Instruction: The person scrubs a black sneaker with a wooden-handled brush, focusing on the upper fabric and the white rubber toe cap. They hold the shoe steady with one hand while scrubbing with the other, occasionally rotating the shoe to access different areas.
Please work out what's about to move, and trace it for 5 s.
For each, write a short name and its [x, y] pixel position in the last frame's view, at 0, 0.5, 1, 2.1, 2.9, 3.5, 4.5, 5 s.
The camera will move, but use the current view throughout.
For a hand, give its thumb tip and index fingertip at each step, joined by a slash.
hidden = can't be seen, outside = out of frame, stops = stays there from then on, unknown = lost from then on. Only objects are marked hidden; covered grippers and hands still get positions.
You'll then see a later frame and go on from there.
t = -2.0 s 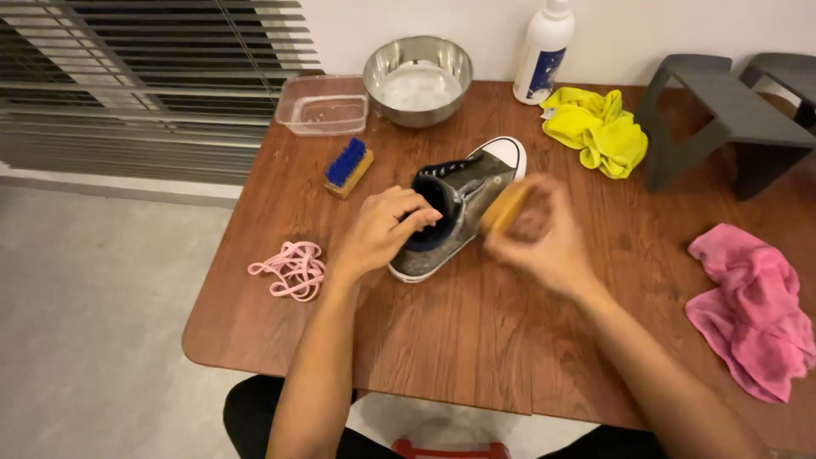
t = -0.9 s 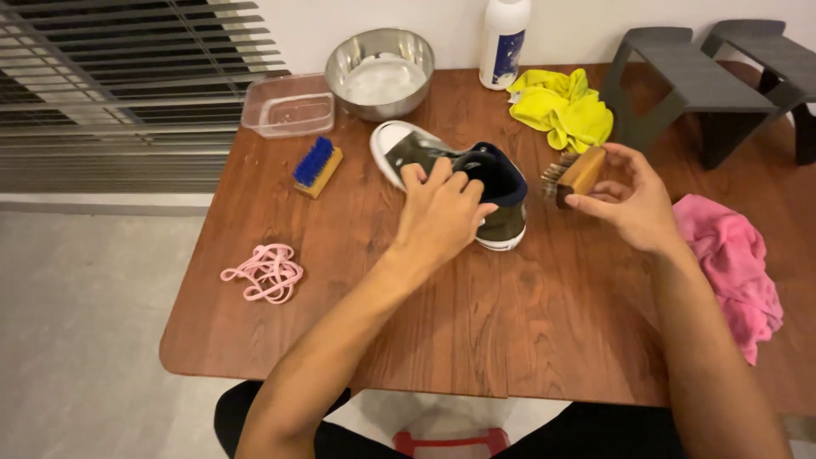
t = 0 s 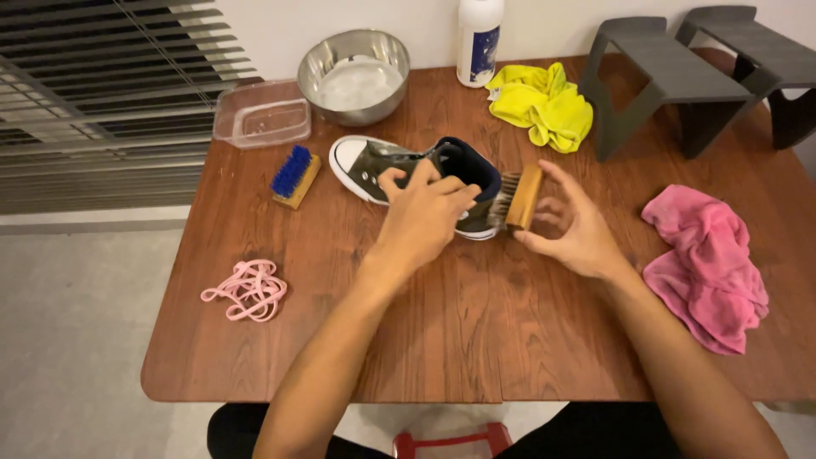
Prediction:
black high-top sneaker: [421, 185] [418, 183] [417, 185] [415, 183] [417, 188] [420, 200] [411, 200] [407, 195]
wooden brush with brown bristles: [518, 199] [523, 193] [527, 181] [509, 204] [528, 190] [516, 197] [514, 180] [504, 168]
left hand: [466, 202]/[475, 196] [457, 202]/[470, 196] [457, 203]/[469, 199] [459, 207]/[468, 197] [418, 204]/[416, 190] [459, 208]/[460, 196] [456, 203]/[457, 191] [449, 198]/[447, 185]
right hand: [512, 242]/[540, 162] [507, 230]/[552, 156] [502, 224]/[559, 149] [499, 252]/[535, 174] [513, 233]/[561, 147] [497, 233]/[547, 157] [491, 216]/[547, 147] [490, 210]/[533, 135]

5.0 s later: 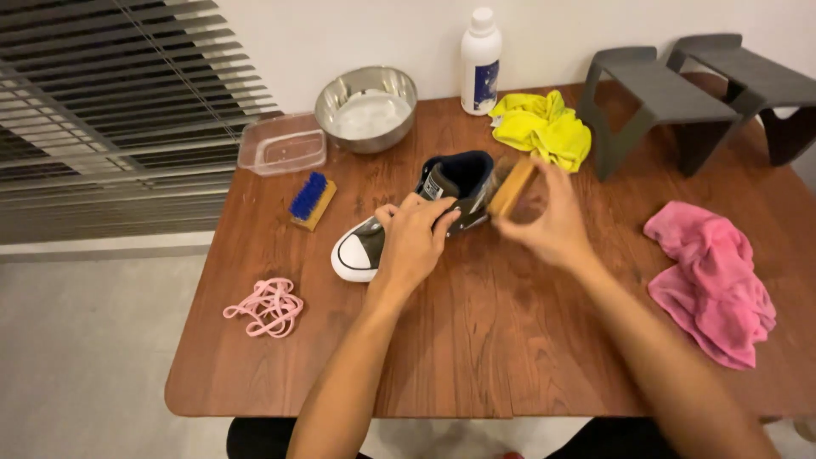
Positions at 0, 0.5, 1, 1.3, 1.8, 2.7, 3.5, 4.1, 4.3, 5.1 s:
wooden brush with brown bristles: [506, 189] [510, 191] [497, 197] [506, 193] [494, 209] [510, 197] [491, 202] [526, 173] [508, 189] [475, 215]
left hand: [454, 216]/[453, 204] [446, 211]/[447, 201] [450, 210]/[452, 197] [455, 214]/[456, 202] [451, 215]/[453, 203] [442, 205]/[438, 206] [441, 203]/[435, 203] [444, 211]/[438, 203] [449, 212]/[441, 205] [438, 210]/[446, 202]
right hand: [495, 228]/[533, 158] [491, 221]/[539, 165] [479, 237]/[527, 161] [487, 229]/[539, 167] [488, 251]/[517, 176] [493, 235]/[538, 166] [473, 241]/[515, 174] [498, 201]/[564, 146] [481, 225]/[543, 163] [456, 250]/[506, 176]

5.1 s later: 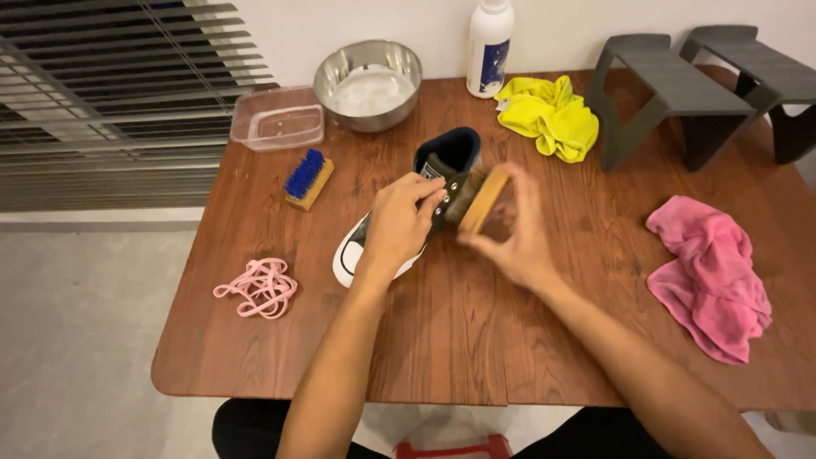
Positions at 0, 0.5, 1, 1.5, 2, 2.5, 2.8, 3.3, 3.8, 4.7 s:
black high-top sneaker: [411, 207] [411, 208] [410, 207] [413, 208] [413, 206] [419, 207] stops
wooden brush with brown bristles: [478, 200] [478, 206] [477, 198] [462, 218] [484, 192] [467, 205] [503, 176] [473, 209] [474, 209] [488, 202]
left hand: [441, 194]/[449, 186] [440, 193]/[450, 183] [441, 194]/[450, 184] [440, 192]/[449, 183] [439, 195]/[449, 187] [430, 204]/[440, 199] [433, 207]/[444, 201] [432, 211]/[449, 202] stops
right hand: [456, 236]/[513, 162] [457, 249]/[498, 171] [454, 239]/[503, 162] [454, 258]/[480, 179] [468, 231]/[518, 155] [449, 245]/[494, 166] [477, 211]/[535, 152] [455, 249]/[498, 172] [459, 253]/[492, 176] [472, 239]/[514, 170]

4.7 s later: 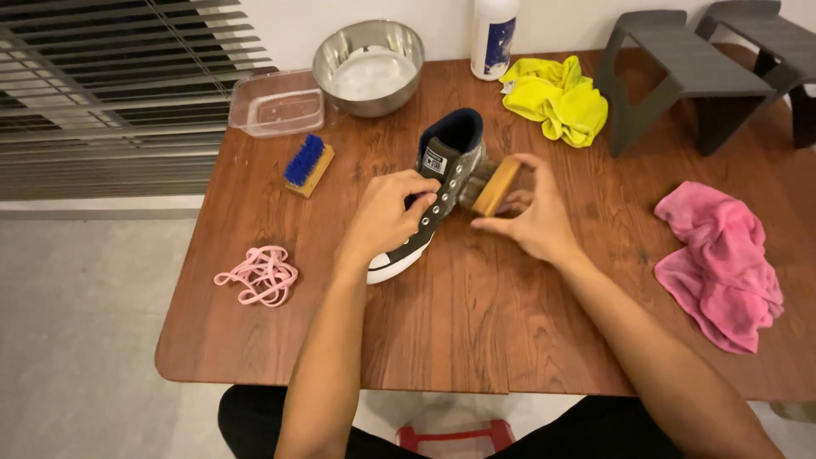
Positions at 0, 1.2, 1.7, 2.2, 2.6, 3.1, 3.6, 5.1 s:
wooden brush with brown bristles: [491, 186] [458, 213] [482, 180] [500, 158] [497, 145] [464, 185] [482, 171] [451, 209]
left hand: [431, 200]/[448, 189] [428, 196]/[443, 185] [427, 191]/[442, 186] [430, 201]/[446, 180] [427, 201]/[445, 173] [428, 200]/[444, 170] [431, 198]/[444, 169] [418, 209]/[425, 198]
right hand: [474, 225]/[519, 153] [455, 267]/[477, 173] [458, 224]/[510, 147] [475, 198]/[535, 125] [467, 186]/[533, 114] [458, 235]/[483, 148] [462, 213]/[510, 131] [432, 251]/[477, 174]

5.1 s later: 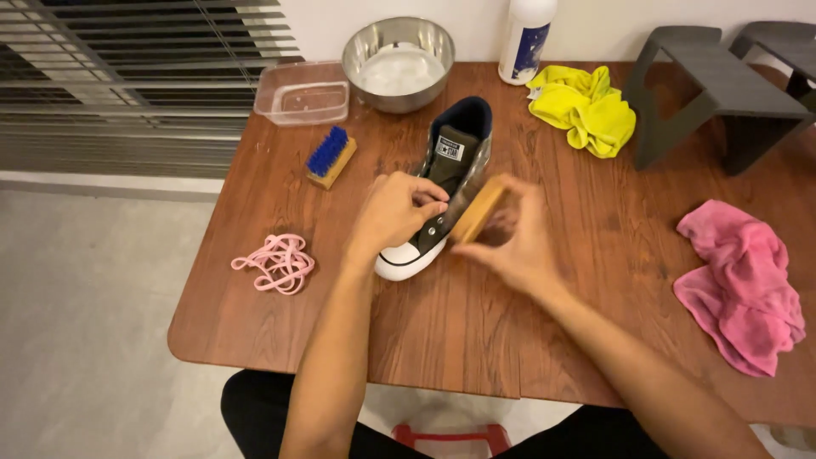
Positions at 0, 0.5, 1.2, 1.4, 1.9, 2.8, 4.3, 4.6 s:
wooden brush with brown bristles: [474, 212] [457, 225] [496, 187] [452, 233] [465, 225] [490, 197] [538, 157] [549, 152]
left hand: [441, 209]/[449, 199] [440, 207]/[447, 198] [439, 197]/[451, 192] [439, 196]/[449, 190] [445, 200]/[455, 191] [443, 168]/[454, 178] [450, 218]/[464, 208] [451, 218]/[468, 206]
right hand: [452, 252]/[503, 178] [440, 269]/[483, 186] [473, 228]/[533, 161] [440, 284]/[472, 196] [453, 269]/[490, 182] [464, 236]/[528, 160] [509, 191]/[575, 135] [520, 186]/[586, 134]

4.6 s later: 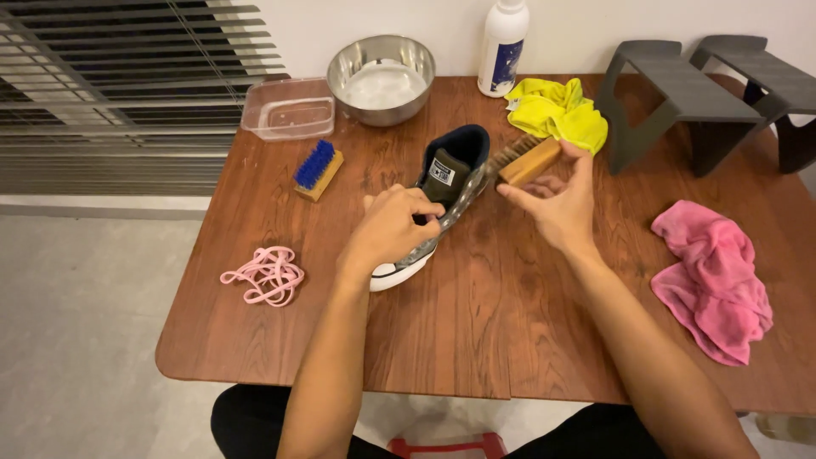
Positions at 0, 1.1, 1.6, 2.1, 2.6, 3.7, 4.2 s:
wooden brush with brown bristles: [527, 159] [516, 186] [495, 212] [493, 225] [496, 248] [489, 239] [494, 235]
left hand: [437, 225]/[453, 213] [446, 161]/[443, 157] [429, 149]/[416, 158] [415, 154]/[422, 138] [413, 154]/[422, 140] [415, 154]/[419, 136] [415, 160]/[417, 137]
right hand: [501, 192]/[560, 142] [512, 200]/[526, 155] [517, 227]/[499, 185] [506, 240]/[490, 200] [512, 268]/[488, 229] [499, 258]/[488, 223] [501, 260]/[492, 219]

